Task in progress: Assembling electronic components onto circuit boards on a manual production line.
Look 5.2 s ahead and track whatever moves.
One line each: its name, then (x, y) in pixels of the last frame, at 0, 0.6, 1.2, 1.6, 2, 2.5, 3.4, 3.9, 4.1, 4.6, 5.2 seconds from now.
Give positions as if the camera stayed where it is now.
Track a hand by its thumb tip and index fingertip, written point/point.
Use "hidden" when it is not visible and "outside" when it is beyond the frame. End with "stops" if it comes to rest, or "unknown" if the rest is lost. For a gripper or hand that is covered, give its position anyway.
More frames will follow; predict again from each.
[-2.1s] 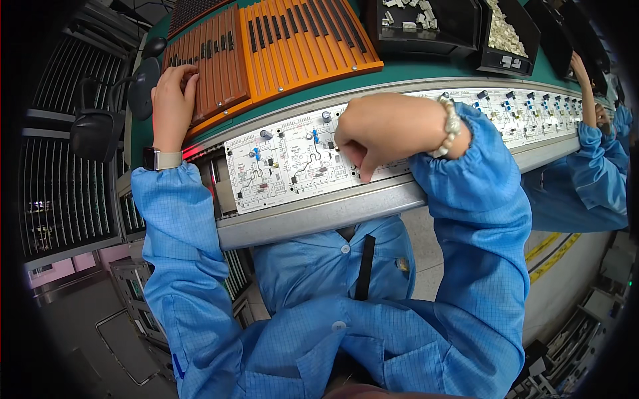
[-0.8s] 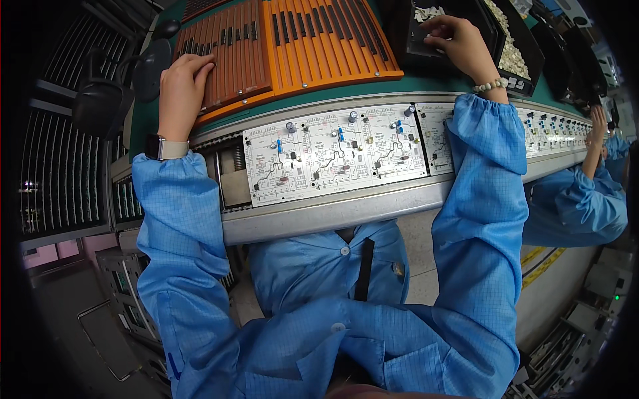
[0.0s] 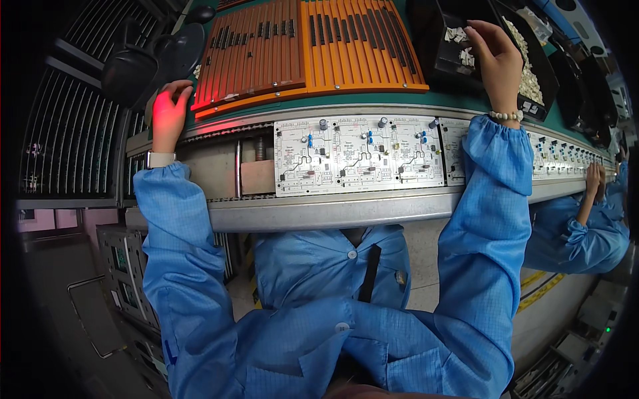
long white connector: (468, 27) (348, 180) (347, 183) (363, 180) stops
small white connector: hidden hidden hidden hidden (259, 126) (314, 135) (336, 144) hidden hidden hidden hidden
long white connector: hidden hidden hidden hidden hidden hidden (433, 35) (457, 32) (465, 25) (467, 31) (411, 46)
left hand: (185, 87)/(186, 83) (185, 97)/(183, 94) (161, 98)/(165, 90) (169, 111)/(172, 101) (251, 121)/(263, 112) (308, 138)/(314, 129) (337, 151)/(336, 146) (236, 115)/(233, 108) (181, 110)/(181, 105) (190, 83)/(190, 78) (187, 85)/(186, 82)
right hand: (467, 34)/(466, 20) (356, 182)/(354, 175) (353, 184)/(358, 175) (435, 34)/(433, 32) (426, 52)/(425, 41) (426, 56)/(426, 46) (438, 42)/(438, 36) (457, 33)/(453, 25) (462, 31)/(460, 22) (464, 31)/(461, 20) (415, 51)/(412, 37)

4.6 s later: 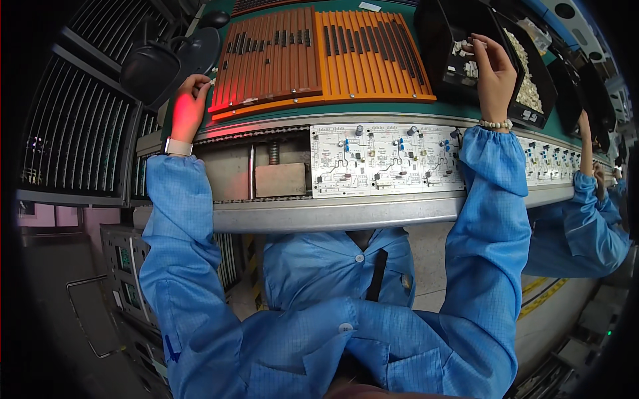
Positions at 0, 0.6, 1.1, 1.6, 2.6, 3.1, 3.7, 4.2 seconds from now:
long white connector: (479, 44) (431, 57) (354, 161) (329, 184) (339, 185) stops
small white connector: hidden (205, 81) (205, 83) (231, 100) (315, 157) (323, 154) hidden hidden
left hand: (206, 84)/(206, 78) (203, 85)/(202, 83) (199, 83)/(204, 77) (196, 80)/(199, 75) (306, 160)/(308, 149) (316, 160)/(319, 150) (294, 321)/(294, 299) outside
right hand: (476, 44)/(473, 33) (433, 62)/(431, 49) (362, 176)/(352, 163) (336, 189)/(341, 180) (362, 122)/(355, 123) (354, 129)/(350, 129) (360, 123)/(355, 123) (518, 35)/(520, 35)

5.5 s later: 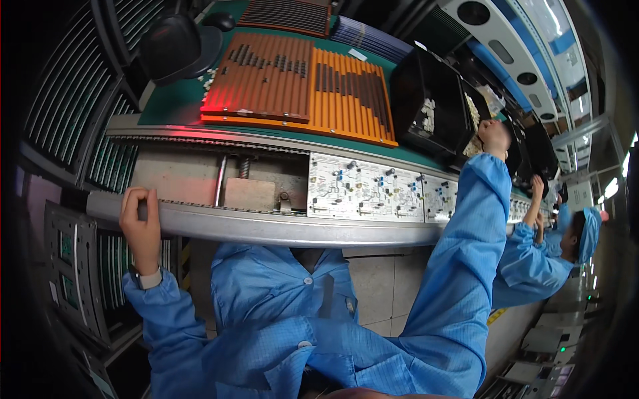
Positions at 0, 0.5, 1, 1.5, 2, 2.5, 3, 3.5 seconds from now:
handful of small white connectors: (479, 138) hidden hidden hidden (203, 85) stops
white circuit board panel with green underside: hidden hidden (137, 276) (137, 276) (137, 276) (137, 276) (164, 275) (135, 343)
left hand: (148, 193)/(146, 202) (154, 189)/(152, 196) (165, 187)/(160, 196) (169, 188)/(163, 197) (159, 195)/(155, 195) (171, 281)/(176, 277) (184, 287)/(187, 282) (149, 314)/(156, 314)
right hand: (495, 120)/(496, 120) (490, 61)/(493, 74) (212, 74)/(213, 65) (190, 85)/(198, 78) (211, 78)/(205, 73) (248, 101)/(261, 103) (270, 315)/(294, 304) (238, 354)/(237, 346)

